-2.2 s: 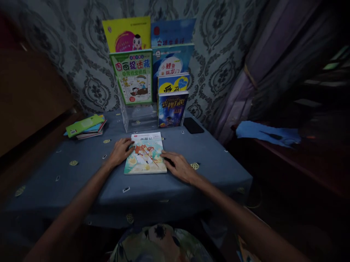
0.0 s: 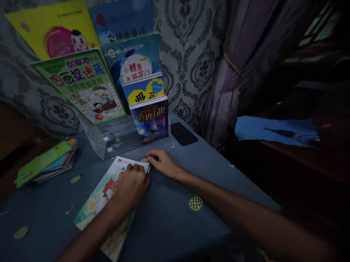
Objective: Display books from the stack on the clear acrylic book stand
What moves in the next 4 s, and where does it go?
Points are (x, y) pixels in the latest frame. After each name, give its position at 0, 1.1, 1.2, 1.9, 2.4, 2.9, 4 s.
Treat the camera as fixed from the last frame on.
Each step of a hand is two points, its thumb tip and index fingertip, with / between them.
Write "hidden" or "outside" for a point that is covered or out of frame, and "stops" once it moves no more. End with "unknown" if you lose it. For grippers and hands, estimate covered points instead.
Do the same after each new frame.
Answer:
white and teal Journey to the West book: (113, 200) (114, 199) (113, 199) (124, 192) (129, 181) stops
left hand: (143, 173)/(141, 175) (144, 173)/(141, 175) (145, 174)/(141, 174) (110, 179)/(111, 175) (111, 176)/(111, 168) (123, 186)/(125, 180) (140, 211)/(144, 197)
right hand: (148, 157)/(143, 158) (149, 156)/(141, 155) (148, 159)/(141, 160) (136, 169)/(134, 162) (137, 163)/(133, 154) (151, 191)/(141, 187) (156, 211)/(145, 213)

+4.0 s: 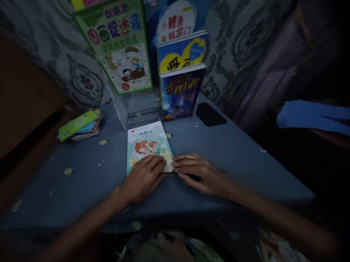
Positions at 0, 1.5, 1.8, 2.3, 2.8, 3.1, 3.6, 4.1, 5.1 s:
white and teal Journey to the West book: (149, 148) (149, 148) (149, 148) (149, 148) (149, 148) (149, 148) (149, 148) (148, 148) (145, 137)
left hand: (163, 172)/(166, 163) (116, 167)/(130, 160) (114, 183)/(128, 174) (116, 182)/(126, 173) (115, 183)/(127, 174) (116, 183)/(128, 175) (124, 186)/(136, 177) (131, 147)/(129, 137) (124, 124)/(128, 119)
right hand: (179, 174)/(169, 174) (157, 153)/(155, 143) (152, 153)/(148, 147) (131, 144)/(131, 135) (161, 139)/(155, 132) (167, 179)/(155, 165) (160, 185)/(151, 171) (161, 152)/(155, 144) (161, 119)/(154, 120)

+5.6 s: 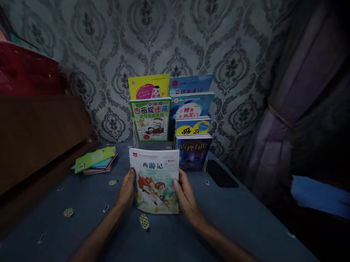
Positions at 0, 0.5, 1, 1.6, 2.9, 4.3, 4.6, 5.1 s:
white and teal Journey to the West book: (155, 181) (154, 182) (158, 221) (156, 219) (156, 219) (159, 249) outside (169, 222)
left hand: (133, 167)/(141, 168) (136, 180)/(142, 172) (136, 225)/(148, 210) (133, 223)/(149, 210) outside (135, 225)/(145, 209) outside/(140, 251) (132, 218)/(141, 213)
right hand: (175, 179)/(171, 167) (180, 182)/(172, 173) (184, 225)/(171, 223) (152, 193)/(148, 183) (173, 194)/(166, 182) outside outside (193, 227)/(184, 212)

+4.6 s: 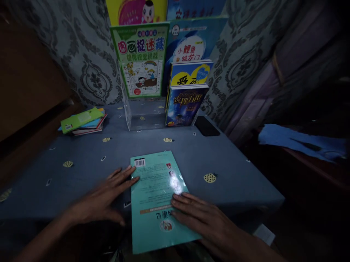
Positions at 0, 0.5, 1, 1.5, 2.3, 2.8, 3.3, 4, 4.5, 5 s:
white and teal Journey to the West book: (159, 196) (162, 157) (153, 135) (134, 23) (136, 43) (140, 47) (140, 56) (141, 65) stops
left hand: (126, 222)/(138, 179) (129, 158)/(136, 156) (128, 130)/(138, 142) outside/(116, 43) (107, 34)/(122, 52) (110, 39)/(123, 53) unknown
right hand: (189, 226)/(172, 211) (182, 157)/(175, 149) (173, 138)/(169, 127) (162, 41)/(157, 42) (159, 55)/(157, 55) (160, 57)/(157, 51) (161, 57)/(159, 41) (165, 50)/(161, 28) (161, 33)/(157, 21) (163, 32)/(156, 21)

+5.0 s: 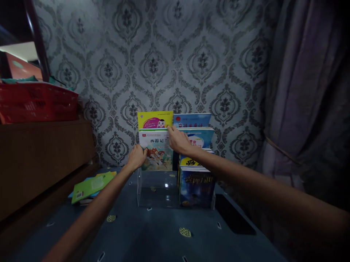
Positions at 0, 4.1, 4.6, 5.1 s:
green book with a boy playing guitar on the cover: (93, 186) outside (162, 261) (162, 261)
left hand: (145, 149)/(142, 148) (148, 233)/(144, 224) (144, 236)/(141, 223) (141, 234)/(141, 221)
right hand: (172, 137)/(166, 130) outside (161, 236)/(156, 221) (174, 233)/(169, 221)

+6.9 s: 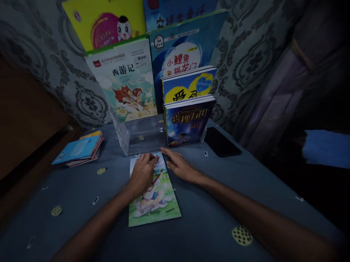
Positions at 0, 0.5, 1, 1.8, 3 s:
left hand: (151, 165)/(159, 159) (156, 160)/(160, 154) (161, 161)/(163, 158) (137, 166)/(142, 159) (131, 164)/(129, 158)
right hand: (168, 162)/(158, 149) (169, 161)/(160, 148) (170, 159)/(162, 149) (154, 166)/(149, 160) (157, 176)/(154, 161)

